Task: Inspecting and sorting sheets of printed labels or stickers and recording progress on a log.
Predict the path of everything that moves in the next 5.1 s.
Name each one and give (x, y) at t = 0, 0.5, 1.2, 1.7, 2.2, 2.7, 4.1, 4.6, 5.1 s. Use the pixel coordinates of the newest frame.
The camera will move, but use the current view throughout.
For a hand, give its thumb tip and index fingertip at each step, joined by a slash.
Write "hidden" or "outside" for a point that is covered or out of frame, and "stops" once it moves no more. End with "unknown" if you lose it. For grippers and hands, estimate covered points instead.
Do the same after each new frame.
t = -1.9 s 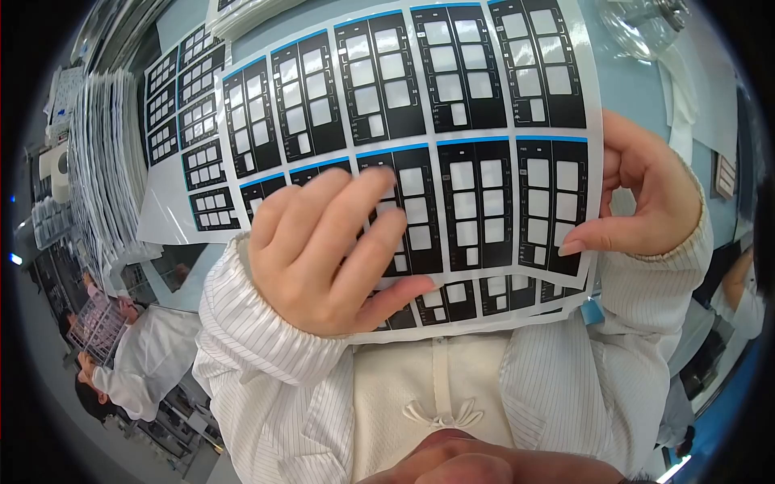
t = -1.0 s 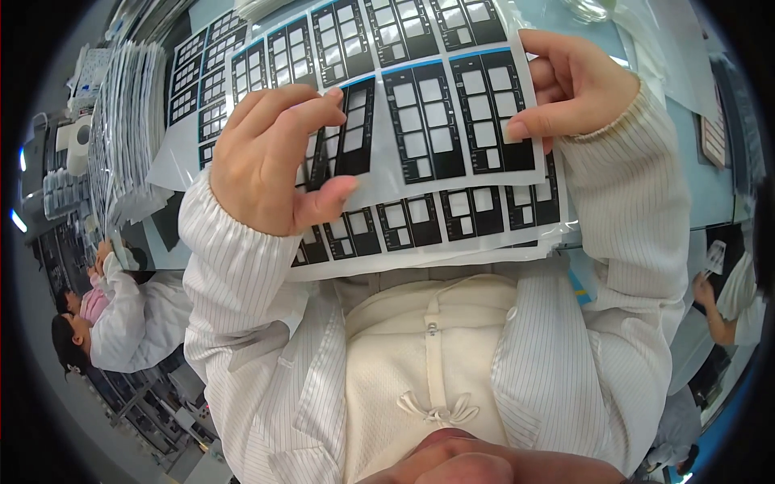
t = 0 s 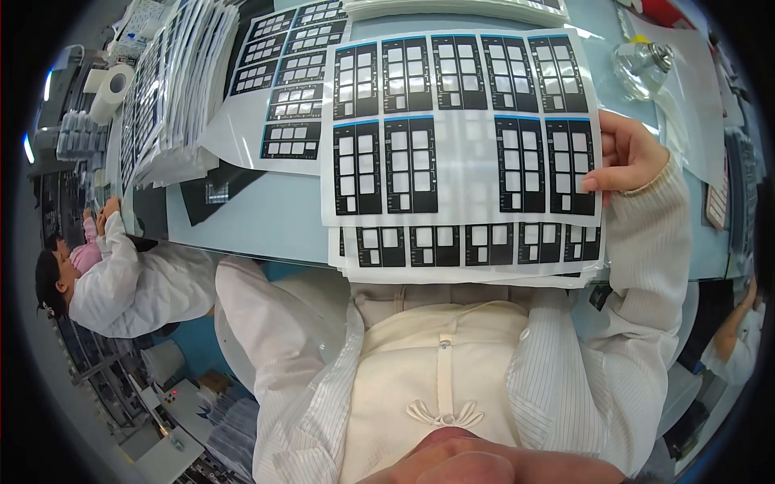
sheet of black and blue labels: (464, 113) (465, 115) (474, 131) (463, 107) stops
black label with window cutouts: (253, 77) (253, 77) (253, 77) (253, 77) (253, 77) (255, 80) (515, 152) (472, 163) (466, 156)
left hand: (231, 257)/(232, 258) (229, 160)/(232, 159) (143, 269)/(144, 257) (220, 137)/(219, 158) (226, 154)/(228, 162) (231, 152)/(232, 162) (276, 161)/(250, 123) (280, 166)/(250, 132) (327, 195)/(329, 153)
right hand: (586, 184)/(564, 129) (589, 171)/(566, 121) (598, 186)/(584, 156) (554, 69)/(551, 21) (252, 100)/(240, 79) (255, 91)/(251, 73) (555, 205)/(561, 195) (471, 248)/(476, 220) (454, 222)/(451, 187)

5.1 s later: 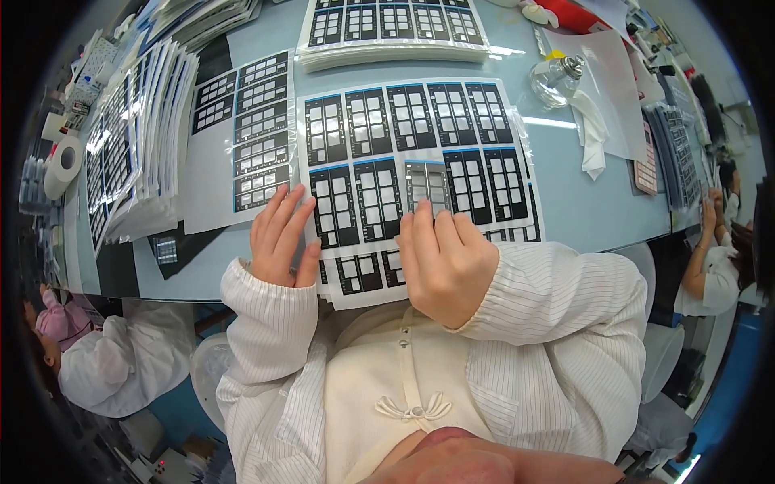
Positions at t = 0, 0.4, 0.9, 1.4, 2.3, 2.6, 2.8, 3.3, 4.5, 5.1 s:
right hand: (430, 246)/(425, 218) (432, 244)/(424, 216) (426, 239)/(420, 220) (433, 235)/(425, 220) (432, 226)/(424, 213) (432, 228)/(424, 215) (433, 226)/(425, 216) (438, 229)/(426, 216) (533, 159)/(535, 139) (539, 157)/(535, 137)

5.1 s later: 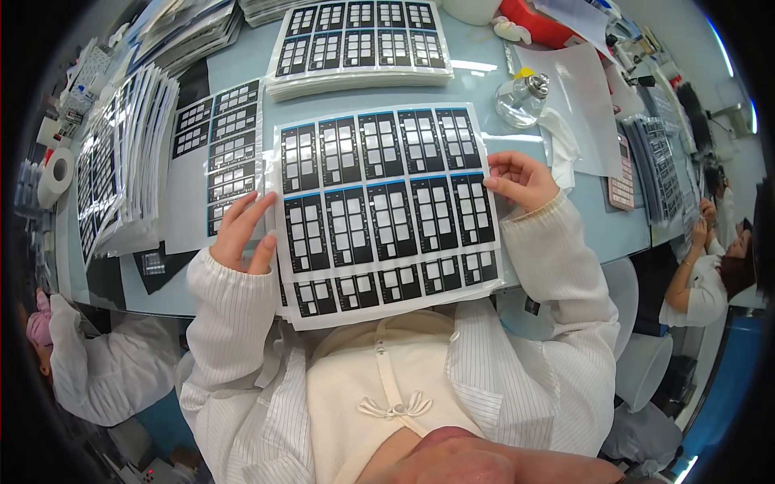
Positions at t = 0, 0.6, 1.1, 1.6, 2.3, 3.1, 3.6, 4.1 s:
sheet of black and blue labels: (384, 180) (411, 170) (356, 28) stops
black label with window cutouts: (391, 220) (423, 207) (358, 55) (362, 53) (362, 51) stops
sheet of black and blue labels: (400, 283) (400, 283) (400, 283) (400, 283) (400, 283) (391, 220) (397, 224) (424, 233)
clear protective film: hidden hidden (382, 226) (382, 226) (382, 226) (390, 220) (401, 224) (427, 236)
left hand: (267, 238)/(264, 198) (248, 188)/(253, 157) (261, 160)/(264, 149) (284, 176)/(286, 160) (285, 172)/(289, 155) (302, 179)/(299, 147) (308, 183)/(303, 148) (451, 172)/(466, 146)
right hand: (489, 182)/(488, 161) (499, 139)/(485, 126) (442, 14)/(434, 13) (418, 17)/(436, 15) (427, 30)/(440, 6) (477, 159)/(467, 130) (487, 152)/(487, 136) (475, 162)/(479, 161)

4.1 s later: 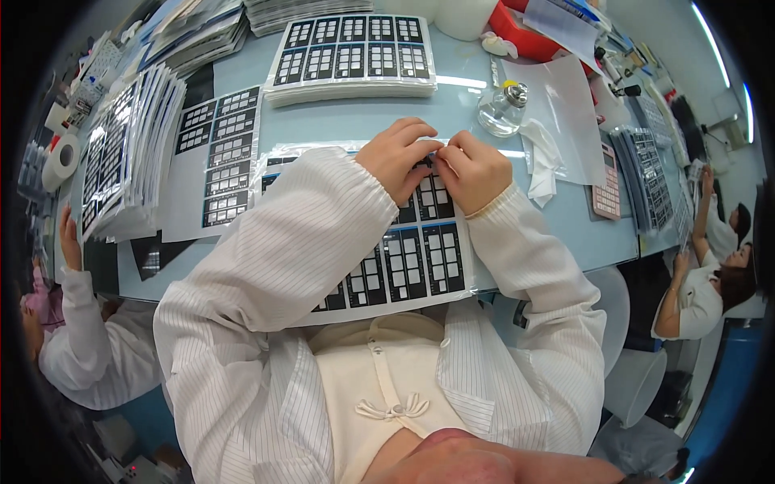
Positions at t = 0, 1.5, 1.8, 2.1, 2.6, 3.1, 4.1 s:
sheet of black and blue labels: (400, 226) (370, 215) (363, 221) (361, 219) (358, 221) (358, 230) (364, 241)
clear protective film: (400, 226) (397, 213) (380, 225) (369, 239) (338, 254) (303, 289) (225, 384)
left hand: (424, 168)/(438, 143) (377, 228)/(390, 222) (353, 248)/(366, 243) (329, 272)/(341, 266) (294, 300)/(302, 297) (238, 315)/(234, 318) (165, 390)/(174, 397)
right hand: (447, 158)/(450, 156) (449, 137)/(456, 140) (447, 136)/(455, 141) (446, 136)/(453, 140) (444, 139)/(452, 143) (441, 142)/(449, 145) (447, 159)/(453, 162)

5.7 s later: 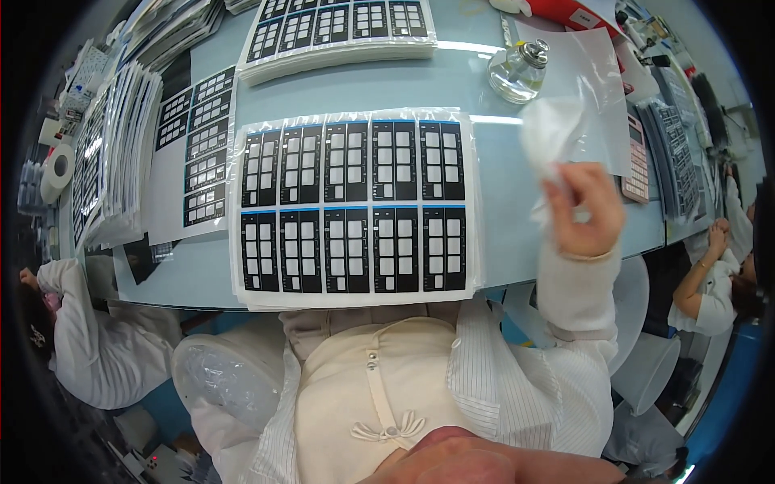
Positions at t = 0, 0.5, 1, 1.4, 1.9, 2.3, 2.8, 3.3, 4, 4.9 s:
sheet of black and blue labels: (346, 206) (346, 206) (346, 206) (339, 194) (338, 195) (341, 193) (339, 197) (315, 201) (352, 210) (351, 211)
white wiping cloth: (551, 136) (480, 168) (487, 171) (478, 157) (559, 122) (557, 115) (544, 113) hidden hidden hidden
left hand: (207, 311)/(213, 322) (171, 297)/(176, 305) (238, 122)/(245, 105) (239, 129)/(244, 114) (238, 131)/(238, 118) (237, 130)/(240, 116) (236, 127)/(233, 126) (213, 130)/(211, 123) (191, 128)/(192, 127) (188, 127)/(191, 126)
right hand: (550, 183)/(558, 165) (470, 211)/(466, 188) (487, 192)/(487, 177) (484, 169)/(486, 156) (556, 130)/(563, 119) (549, 125)/(557, 101) (437, 81)/(438, 67) (450, 125)/(449, 86) (459, 139)/(459, 137) (460, 137)/(460, 135)

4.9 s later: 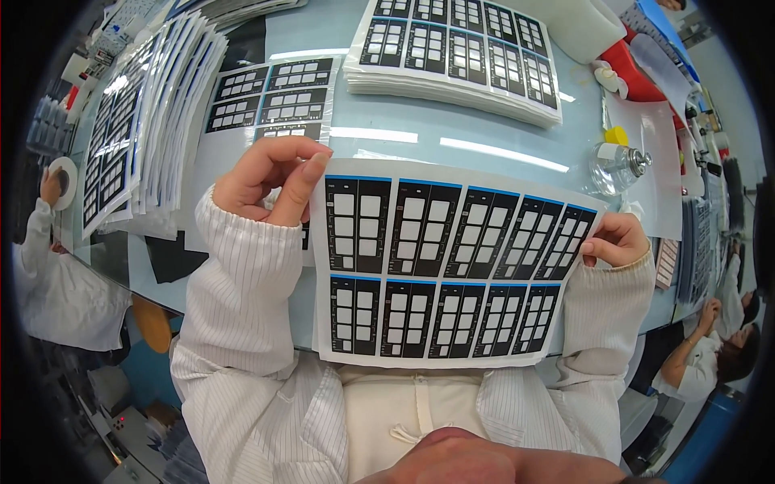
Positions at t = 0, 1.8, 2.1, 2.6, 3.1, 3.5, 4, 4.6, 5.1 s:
sheet of black and blue labels: (466, 282) (386, 446) (381, 443) (457, 327) (446, 356) (442, 373) (431, 406) (431, 406) (431, 394)
left hand: (322, 160)/(320, 154) (302, 265)/(313, 240) (305, 265)/(316, 233) (296, 253)/(311, 207) (297, 267)/(313, 231) (308, 258)/(322, 223) (337, 262)/(349, 238) (324, 261)/(334, 240) (320, 243)/(322, 218)

